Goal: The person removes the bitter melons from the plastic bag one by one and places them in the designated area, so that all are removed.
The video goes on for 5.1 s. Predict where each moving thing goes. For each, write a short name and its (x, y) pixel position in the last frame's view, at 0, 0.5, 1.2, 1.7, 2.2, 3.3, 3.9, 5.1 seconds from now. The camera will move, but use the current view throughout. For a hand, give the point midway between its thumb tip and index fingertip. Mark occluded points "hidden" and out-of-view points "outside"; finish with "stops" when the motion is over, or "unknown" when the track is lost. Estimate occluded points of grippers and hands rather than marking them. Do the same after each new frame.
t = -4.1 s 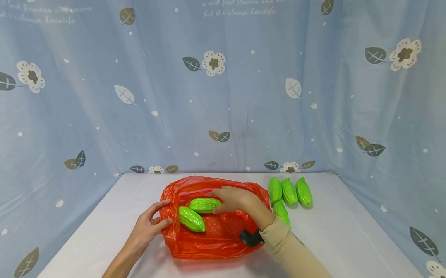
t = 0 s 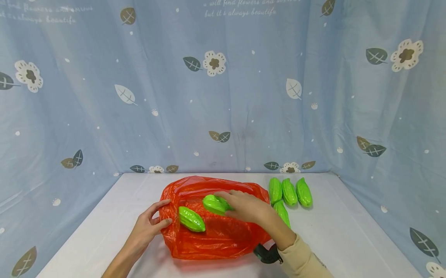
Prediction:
green bitter melon: (218, 205) (230, 204) (250, 201) (269, 199) (286, 201) (303, 212) (306, 219) (300, 222)
right hand: (218, 209) (229, 207) (247, 202) (268, 199) (282, 199) (299, 211) (302, 218) (297, 219)

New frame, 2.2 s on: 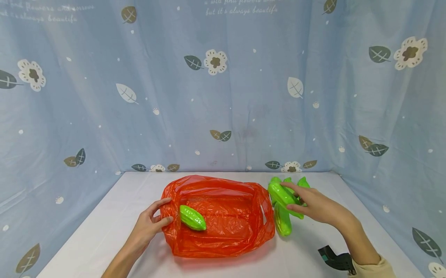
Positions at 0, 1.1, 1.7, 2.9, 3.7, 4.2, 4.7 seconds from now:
green bitter melon: (286, 200) (303, 212) (307, 218) (301, 222) stops
right hand: (283, 198) (300, 211) (303, 217) (298, 218) (299, 217) (296, 210) (292, 207)

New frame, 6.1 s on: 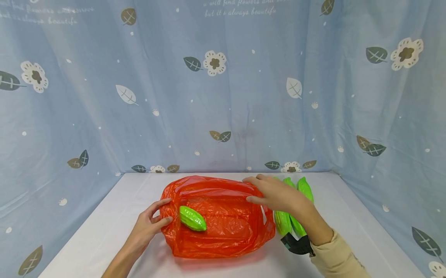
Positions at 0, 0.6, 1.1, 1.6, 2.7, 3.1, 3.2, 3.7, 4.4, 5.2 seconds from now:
green bitter melon: (192, 219) (192, 219) (192, 219) (192, 219) (192, 218) (192, 218) (192, 218) (193, 218) (201, 216) (223, 214)
right hand: (244, 194) (224, 205) (211, 210) (201, 212) (183, 217) (183, 217) (183, 217) (183, 218) (193, 215) (215, 212)

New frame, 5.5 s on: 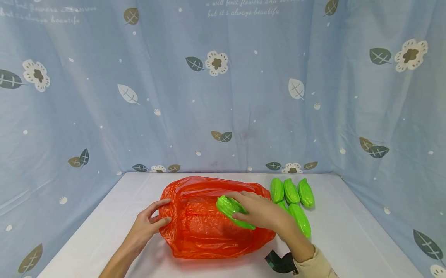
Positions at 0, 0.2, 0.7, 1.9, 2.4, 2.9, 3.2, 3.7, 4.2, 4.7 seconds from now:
green bitter melon: (235, 213) (241, 212) (258, 210) (295, 212) (303, 214) (313, 216) (318, 217) stops
right hand: (226, 210) (232, 209) (250, 206) (288, 206) (298, 208) (309, 208) (314, 209) (317, 212) stops

